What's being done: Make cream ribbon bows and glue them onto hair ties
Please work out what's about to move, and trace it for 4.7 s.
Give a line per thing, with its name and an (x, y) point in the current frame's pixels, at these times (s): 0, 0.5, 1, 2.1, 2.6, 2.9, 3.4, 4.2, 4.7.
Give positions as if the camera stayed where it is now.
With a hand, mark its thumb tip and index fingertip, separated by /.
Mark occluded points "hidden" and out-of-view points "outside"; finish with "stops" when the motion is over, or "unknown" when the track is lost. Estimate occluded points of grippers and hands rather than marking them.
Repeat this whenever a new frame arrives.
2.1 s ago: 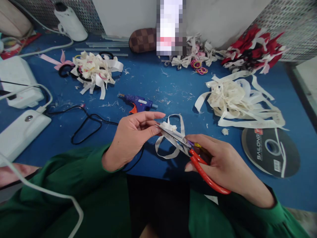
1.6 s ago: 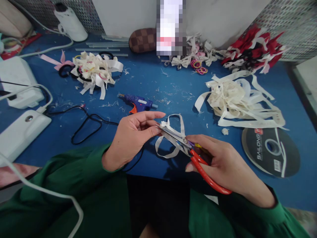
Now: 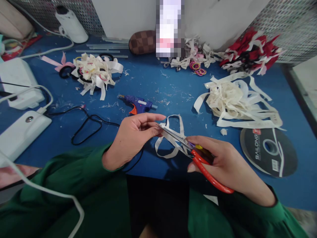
red and yellow handled scissors: (195, 151) (194, 148) (194, 149) (194, 150) (193, 150) (192, 150) (194, 150) (195, 151) (214, 125)
cream ribbon strip: (171, 139) (171, 140) (171, 141) (171, 141) (171, 141) (171, 141) (171, 141) (171, 141) (176, 145)
left hand: (165, 127)/(166, 118) (165, 127)/(166, 124) (164, 125)/(164, 123) (163, 128)/(165, 125) (164, 129)/(166, 125) (166, 131)/(167, 128) (165, 130)/(166, 126) (165, 126)/(163, 123) (158, 117)/(157, 114)
right hand: (186, 163)/(182, 143) (185, 161)/(183, 143) (185, 163)/(183, 142) (185, 162)/(183, 141) (184, 162)/(183, 145) (184, 163)/(184, 146) (185, 162)/(184, 145) (187, 164)/(185, 144) (204, 126)/(211, 113)

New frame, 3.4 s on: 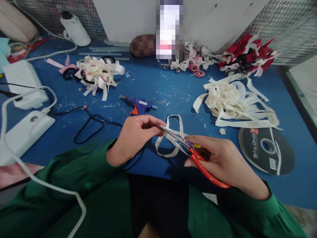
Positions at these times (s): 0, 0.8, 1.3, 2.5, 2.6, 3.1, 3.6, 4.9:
red and yellow handled scissors: (193, 148) (193, 148) (209, 121) (205, 143) stops
cream ribbon strip: (170, 139) (171, 139) (175, 143) (165, 152) (161, 147) (204, 106) outside (161, 117)
left hand: (165, 128)/(166, 125) (165, 125)/(163, 122) (158, 115)/(157, 113) (172, 127)/(170, 121) (162, 116)/(159, 109) (134, 92)/(131, 90) (152, 110)/(154, 104) (152, 112)/(165, 124)
right hand: (184, 159)/(183, 144) (186, 161)/(184, 143) (203, 125)/(210, 113) (165, 135)/(164, 114) (151, 144)/(152, 130) (235, 114)/(224, 117) outside (180, 107)/(168, 105)

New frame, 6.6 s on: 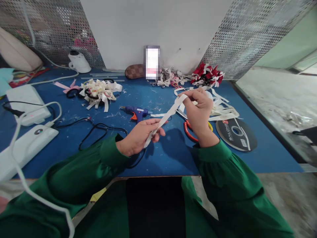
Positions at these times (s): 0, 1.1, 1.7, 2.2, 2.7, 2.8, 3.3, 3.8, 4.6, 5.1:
cream ribbon strip: (177, 103) (178, 112) (180, 112) (173, 129) (168, 129) (168, 119) (167, 118) (166, 113) (166, 112) (180, 110)
left hand: (163, 125)/(168, 124) (170, 131)/(172, 126) (167, 126)/(165, 129) (164, 121)/(160, 126) (159, 117)/(157, 121) (160, 117)/(160, 123) (162, 121)/(166, 125) (154, 111)/(154, 111) (167, 126)/(169, 127) (168, 132)/(170, 134)
right hand: (184, 95)/(180, 97) (178, 100)/(173, 98) (192, 92)/(188, 90) (177, 104)/(180, 106) (163, 115)/(164, 122) (166, 113)/(168, 118) (166, 112)/(169, 117) (169, 110)/(168, 113) (168, 107)/(171, 108) (216, 80)/(215, 83)

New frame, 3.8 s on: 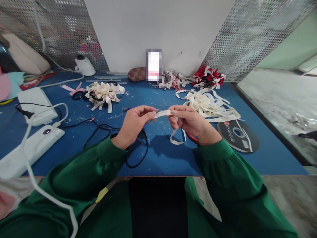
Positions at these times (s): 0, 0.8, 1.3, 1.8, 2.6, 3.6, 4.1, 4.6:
cream ribbon strip: (168, 114) (168, 113) (182, 111) (168, 120) (166, 121) (168, 112) (173, 98) (154, 81)
left hand: (156, 112)/(156, 112) (169, 126)/(171, 127) (170, 132)/(172, 135) (168, 134)/(172, 134) (164, 124)/(169, 129) (165, 117)/(171, 120) (176, 108)/(180, 107) (159, 88)/(158, 69)
right hand: (171, 111)/(169, 114) (170, 108)/(172, 110) (217, 82)/(216, 85) (178, 108)/(178, 104) (168, 119)/(165, 122) (174, 111)/(170, 112) (179, 93)/(175, 95) (169, 97)/(168, 99)

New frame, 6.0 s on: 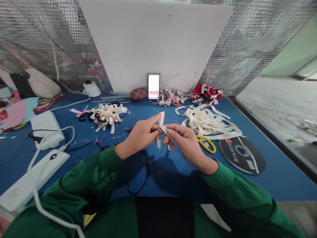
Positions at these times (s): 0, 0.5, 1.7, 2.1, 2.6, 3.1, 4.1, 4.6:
cream ribbon strip: (162, 126) (172, 116) (167, 137) (166, 133) (156, 116) (158, 122) (160, 132) (167, 138)
left hand: (164, 131)/(166, 118) (167, 147)/(177, 132) (168, 149)/(178, 132) (167, 146)/(175, 127) (162, 124)/(160, 104) (165, 127)/(162, 107) (165, 132)/(166, 114) (166, 139)/(171, 123)
right hand: (166, 129)/(162, 130) (188, 112)/(177, 110) (173, 125)/(166, 126) (170, 127)/(165, 129) (170, 126)/(168, 129) (164, 133)/(162, 136) (178, 125)/(172, 123) (167, 134)/(164, 136)

